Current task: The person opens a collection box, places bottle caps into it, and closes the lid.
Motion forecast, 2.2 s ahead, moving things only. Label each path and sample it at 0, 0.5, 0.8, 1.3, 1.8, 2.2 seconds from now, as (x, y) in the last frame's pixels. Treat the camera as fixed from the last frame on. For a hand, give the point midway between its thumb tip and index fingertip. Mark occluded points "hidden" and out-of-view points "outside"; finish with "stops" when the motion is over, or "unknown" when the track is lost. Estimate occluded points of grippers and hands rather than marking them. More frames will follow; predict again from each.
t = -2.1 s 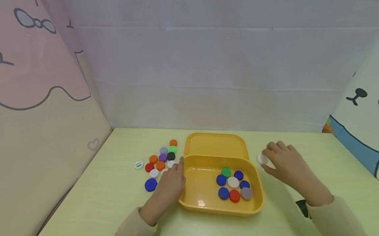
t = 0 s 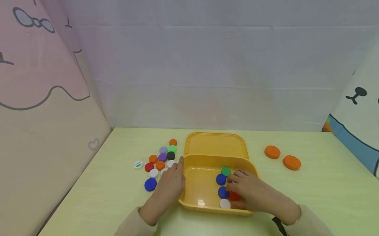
right hand: (227, 199) (234, 184) (242, 172) (253, 158) (266, 149) (268, 149)

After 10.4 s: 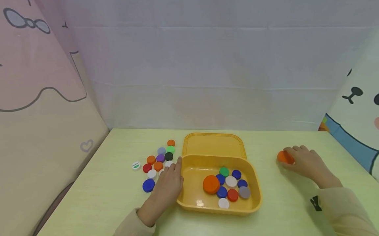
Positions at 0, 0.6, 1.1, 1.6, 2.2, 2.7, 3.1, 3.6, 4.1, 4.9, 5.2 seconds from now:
large orange cap: (285, 157) (265, 151) (240, 159) (226, 168) (224, 171) stops
left hand: (182, 167) (182, 167) (182, 167) (182, 166) (182, 167) (182, 167) (182, 167) (181, 167) (177, 163) (151, 171) (148, 179)
right hand: (282, 159) (262, 153) (237, 161) (223, 170) (221, 174) (222, 173) (225, 169) (241, 163) (247, 166) stops

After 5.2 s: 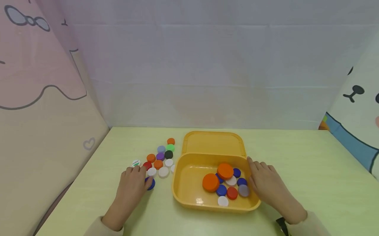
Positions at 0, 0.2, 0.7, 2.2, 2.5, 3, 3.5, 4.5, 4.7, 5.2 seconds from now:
blue bottle cap: (150, 184) (150, 183) (149, 182) (185, 162) (196, 173) (196, 182) stops
left hand: (148, 177) (148, 182) (149, 184) (184, 165) (195, 173) (196, 182) (196, 182) (163, 165) (156, 167) (149, 174)

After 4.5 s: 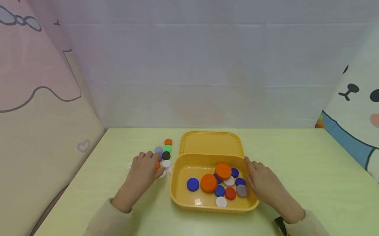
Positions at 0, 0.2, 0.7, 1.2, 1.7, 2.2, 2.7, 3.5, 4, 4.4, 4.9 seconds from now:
white bottle cap: hidden hidden (149, 173) (149, 173) (149, 172) (157, 162) (183, 161) (197, 171) (196, 174) stops
left hand: (160, 167) (154, 169) (147, 175) (148, 174) (149, 174) (157, 164) (182, 163) (196, 170) (194, 172) (195, 172) (185, 165)

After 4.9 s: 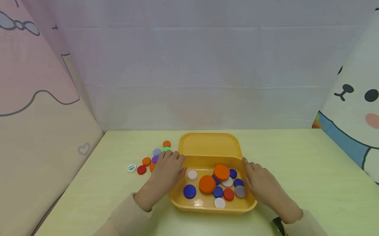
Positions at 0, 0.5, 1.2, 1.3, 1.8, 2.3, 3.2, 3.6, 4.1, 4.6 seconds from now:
white cap with green logo: (131, 168) hidden hidden hidden (132, 167) (132, 167) (143, 158) (162, 157) (187, 172) (192, 182)
left hand: (183, 167) (157, 158) (135, 162) (133, 163) (132, 170) (130, 171) (140, 163) (159, 162) (185, 174) (190, 183)

